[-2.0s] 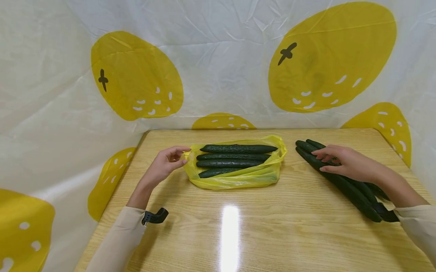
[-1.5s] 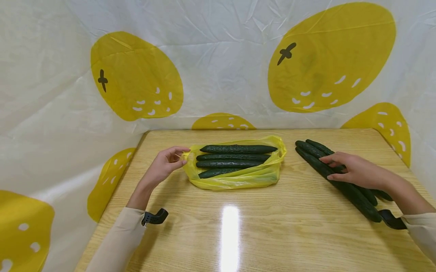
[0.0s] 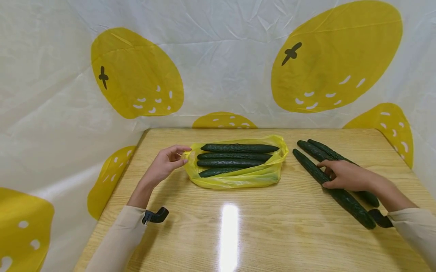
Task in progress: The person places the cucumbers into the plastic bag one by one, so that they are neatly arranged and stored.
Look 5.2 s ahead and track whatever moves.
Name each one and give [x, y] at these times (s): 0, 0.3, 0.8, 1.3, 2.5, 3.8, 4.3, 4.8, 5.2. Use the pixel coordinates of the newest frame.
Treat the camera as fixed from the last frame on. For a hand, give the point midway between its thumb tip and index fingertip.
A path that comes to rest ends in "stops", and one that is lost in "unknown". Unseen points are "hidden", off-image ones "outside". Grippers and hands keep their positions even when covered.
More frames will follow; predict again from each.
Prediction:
dark green cucumber: [332, 187] [331, 184] [328, 172] [314, 159] [267, 136] [234, 140] [234, 149] [230, 156] [229, 161]
right hand: [324, 177] [326, 175] [324, 168] [314, 157] [271, 134] [238, 139] [236, 147] [232, 155] [230, 160]

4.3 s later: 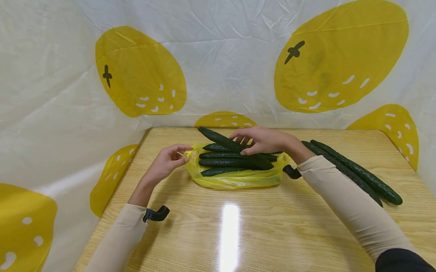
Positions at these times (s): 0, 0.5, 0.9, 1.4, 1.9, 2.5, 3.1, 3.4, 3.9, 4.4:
dark green cucumber: [236, 148] [233, 155] [231, 160] [234, 164] stops
right hand: [238, 147] [234, 155] [232, 160] [233, 165] [234, 167] [240, 168] [254, 166] [256, 166] [263, 163] [282, 154]

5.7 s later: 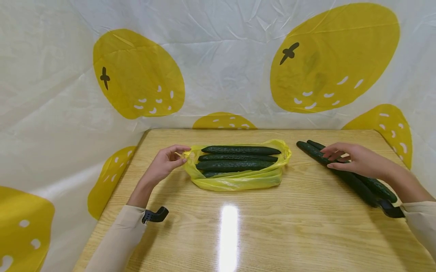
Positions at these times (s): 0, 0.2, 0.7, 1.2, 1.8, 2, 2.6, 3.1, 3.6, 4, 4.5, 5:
right hand: [331, 160] [337, 161] [343, 165] [342, 166] [341, 166] [342, 167] [340, 168] [338, 168] [335, 169] stops

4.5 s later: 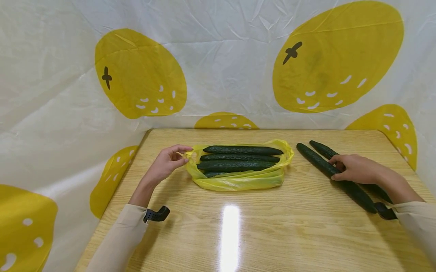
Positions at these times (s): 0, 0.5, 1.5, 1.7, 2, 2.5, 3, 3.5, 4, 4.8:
dark green cucumber: [336, 175] [335, 171] [323, 152] [317, 149] [304, 142] [284, 136] [264, 133] [250, 134] [242, 140] [242, 151]
right hand: [335, 172] [337, 170] [328, 153] [322, 149] [310, 144] [291, 138] [274, 134] [260, 135] [252, 142] [251, 151]

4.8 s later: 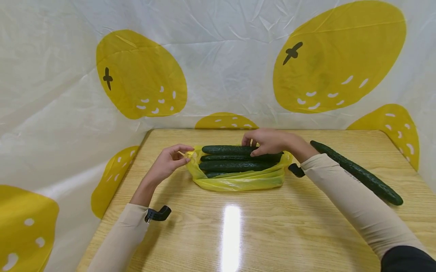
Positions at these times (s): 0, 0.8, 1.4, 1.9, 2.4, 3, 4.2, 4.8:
right hand: [251, 152] [246, 158] [245, 158] [244, 157] [245, 157] [248, 157] [280, 150] [305, 149]

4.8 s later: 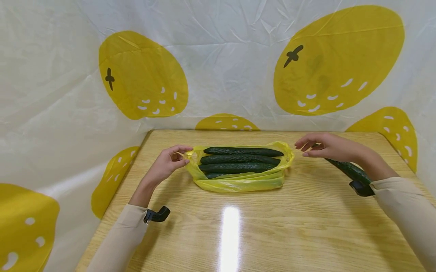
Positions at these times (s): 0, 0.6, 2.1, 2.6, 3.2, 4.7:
right hand: [305, 151] [326, 152] [352, 159] [352, 161] [348, 165] [344, 168]

